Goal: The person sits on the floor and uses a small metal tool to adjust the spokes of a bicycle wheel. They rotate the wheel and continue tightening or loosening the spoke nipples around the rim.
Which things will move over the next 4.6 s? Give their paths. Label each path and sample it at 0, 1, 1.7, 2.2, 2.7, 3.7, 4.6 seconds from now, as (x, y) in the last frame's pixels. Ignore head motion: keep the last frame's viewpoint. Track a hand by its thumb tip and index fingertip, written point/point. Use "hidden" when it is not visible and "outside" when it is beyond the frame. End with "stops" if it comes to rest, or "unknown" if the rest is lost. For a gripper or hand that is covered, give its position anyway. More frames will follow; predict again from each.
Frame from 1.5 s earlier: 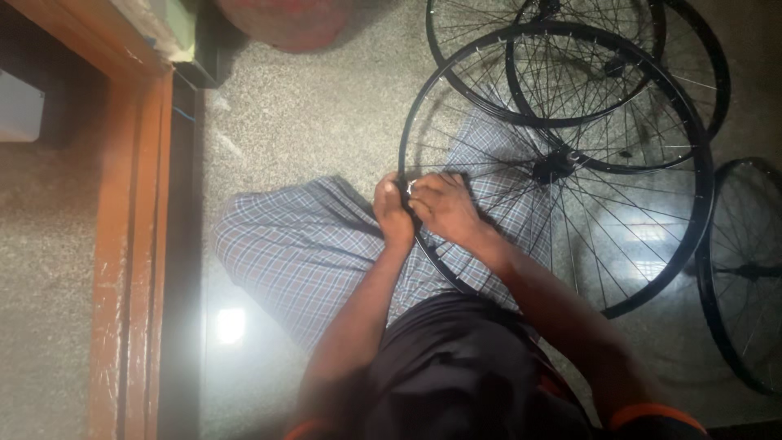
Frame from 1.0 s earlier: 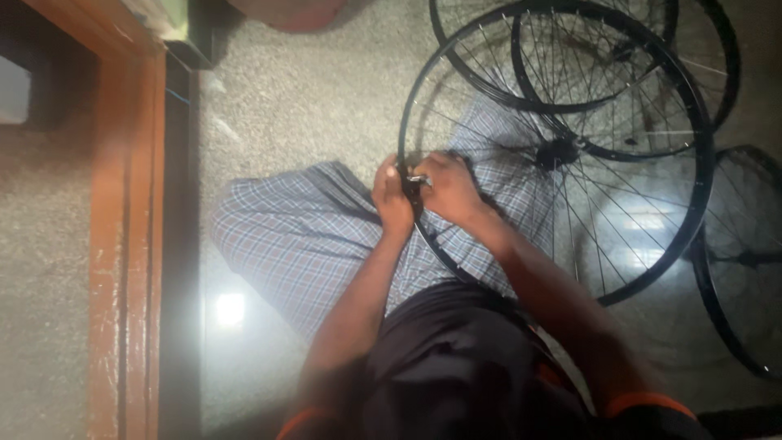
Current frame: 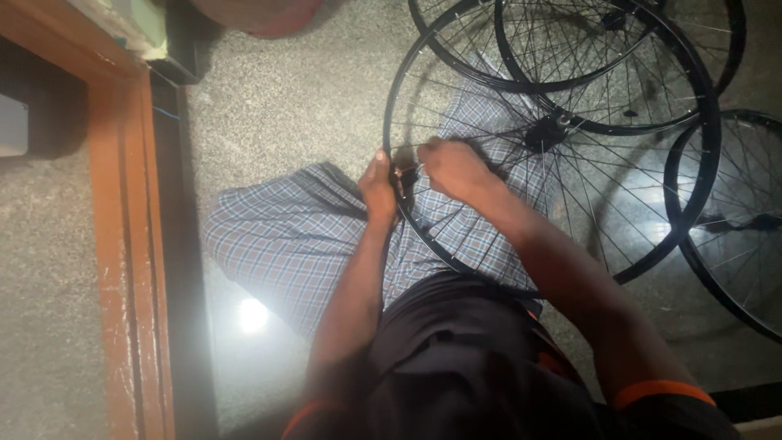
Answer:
right hand: (432, 167)/(427, 159) (406, 174)/(414, 163) (428, 165)/(427, 159) (412, 178)/(407, 169) (411, 175)/(410, 162) (413, 159)/(415, 153) (406, 170)/(408, 155)

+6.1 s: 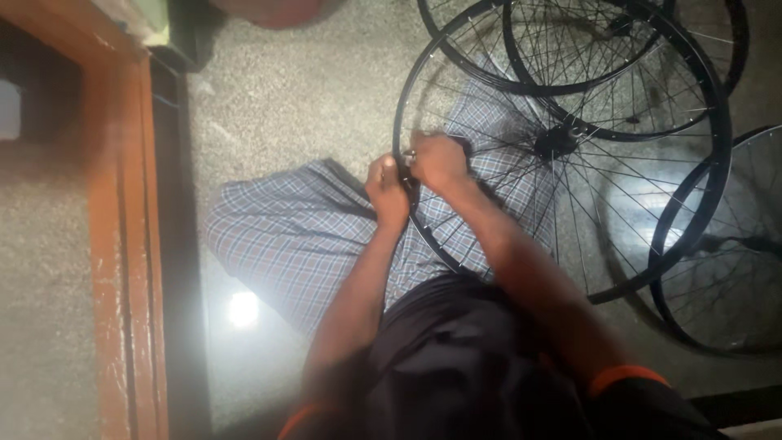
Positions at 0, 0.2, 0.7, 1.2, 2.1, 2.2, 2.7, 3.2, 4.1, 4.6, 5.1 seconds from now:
small round metal spoke wrench: (411, 155) (411, 152) (414, 154) (419, 155) (422, 162) (423, 161) (418, 163) (416, 159) (419, 170) (413, 161) (411, 171)
left hand: (387, 159)/(402, 158) (385, 159)/(395, 155) (387, 158)/(397, 155) (386, 156)/(399, 161) (374, 160)/(396, 169) (374, 162)/(396, 170) (379, 160)/(396, 171) (381, 160)/(398, 172) (386, 155)/(400, 163) (393, 165)/(407, 168) (392, 146)/(400, 138)
right hand: (410, 159)/(415, 144) (408, 165)/(409, 151) (419, 153)/(417, 149) (416, 156)/(426, 151) (411, 165)/(426, 158) (412, 165)/(426, 159) (407, 166)/(419, 158) (418, 161)/(418, 155) (420, 184)/(424, 174) (418, 157)/(415, 149) (417, 172)/(418, 157)

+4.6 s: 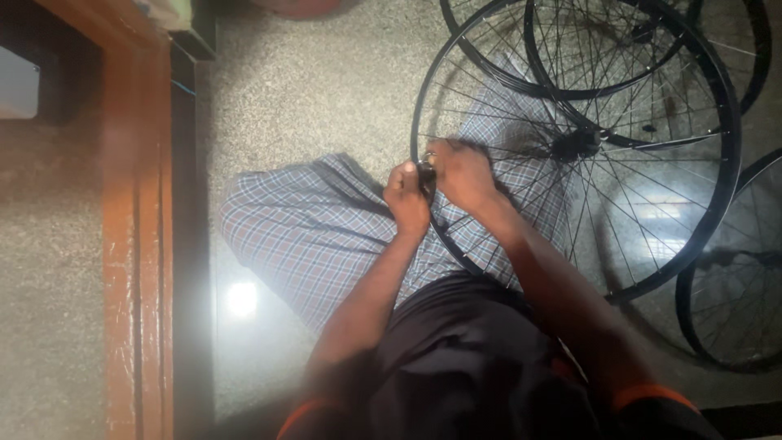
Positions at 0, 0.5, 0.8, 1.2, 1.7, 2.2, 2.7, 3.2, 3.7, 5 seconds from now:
small round metal spoke wrench: (429, 164) (426, 174) (432, 170) (436, 174) (433, 173) (430, 173) (440, 173) stops
left hand: (408, 167)/(421, 170) (408, 148)/(415, 140) (405, 149)/(414, 149) (408, 151)/(416, 153) (409, 152)/(418, 155) (409, 151)/(417, 153) (404, 150)/(414, 152) (409, 152)/(417, 150) (410, 153)/(416, 148) (402, 137)/(416, 140)
right hand: (435, 161)/(432, 152) (432, 175)/(434, 160) (442, 181)/(443, 170) (436, 183)/(440, 165) (438, 180)/(442, 171) (434, 187)/(437, 177) (435, 178)/(446, 174) (430, 178)/(442, 169) (444, 179)/(442, 171) (450, 181)/(445, 175)

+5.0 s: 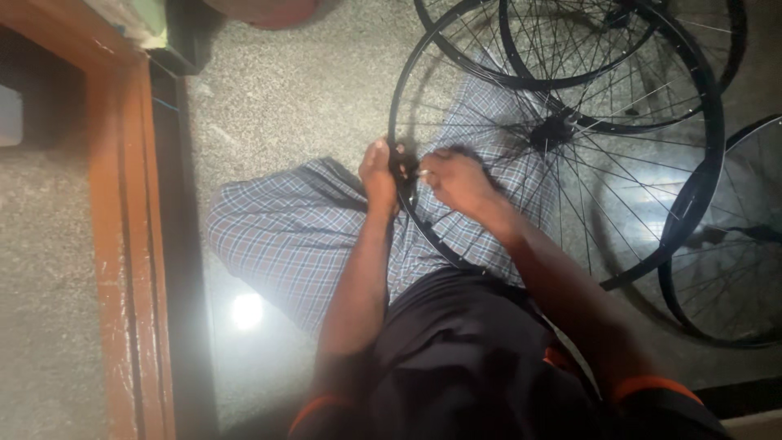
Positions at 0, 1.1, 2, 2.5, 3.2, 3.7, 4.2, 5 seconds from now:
black spoked bicycle wheel: (552, 133) (551, 139) (553, 133) (547, 135) (539, 143) (545, 143) (542, 140) (537, 139)
small round metal spoke wrench: (424, 174) (414, 189) (408, 185) (413, 171) (404, 194) (401, 196) (405, 192) (423, 185)
left hand: (380, 141)/(394, 143) (403, 151)/(396, 146) (404, 135)/(397, 126) (400, 129)/(392, 124) (380, 144)/(383, 150) (381, 145)/(386, 151) (372, 142)/(384, 152) (380, 134)/(386, 136)
right hand: (428, 181)/(423, 175) (417, 192)/(413, 181) (411, 188)/(413, 172) (418, 183)/(419, 171) (405, 198)/(407, 178) (412, 197)/(410, 186) (411, 198)/(415, 191) (412, 190)/(423, 181)

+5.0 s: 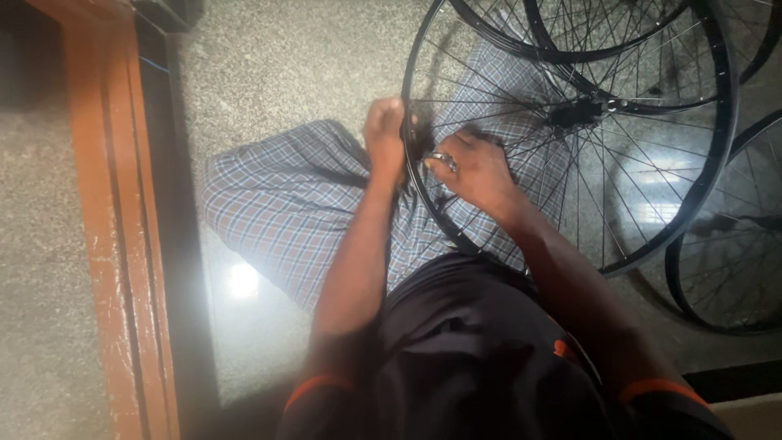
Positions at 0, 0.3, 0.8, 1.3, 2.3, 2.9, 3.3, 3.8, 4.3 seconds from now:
small round metal spoke wrench: (442, 160) (456, 161) (461, 158) (446, 161) stops
left hand: (396, 100)/(401, 102) (412, 110)/(405, 107) (418, 112)/(410, 119) (390, 107)/(403, 121) (415, 104)/(412, 112) (405, 103)/(407, 114) (393, 102)/(407, 116) (368, 102)/(408, 106) (374, 101)/(406, 107)
right hand: (430, 165)/(442, 155) (444, 165)/(460, 160) (451, 162)/(464, 154) (436, 166)/(453, 158) (428, 167)/(441, 152) (430, 163)/(442, 154) (427, 165)/(437, 151) (426, 166)/(438, 152) (437, 164)/(441, 152)

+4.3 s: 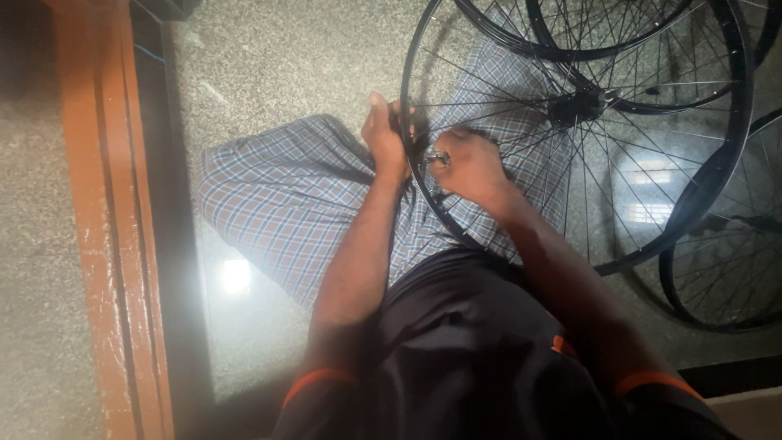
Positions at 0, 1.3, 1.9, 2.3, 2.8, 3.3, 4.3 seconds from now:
small round metal spoke wrench: (439, 158) (438, 179) (456, 162) (447, 164) (432, 161) (438, 160) (427, 171)
left hand: (371, 98)/(403, 104) (397, 93)/(402, 84) (413, 105)/(404, 77) (424, 108)/(407, 76) (421, 102)/(409, 76) (416, 101)/(406, 78) (413, 104)/(404, 82)
right hand: (435, 162)/(439, 149) (440, 186)/(437, 173) (466, 168)/(463, 163) (459, 168)/(455, 159) (444, 175)/(437, 162) (437, 169)/(438, 160) (436, 179)/(426, 160)

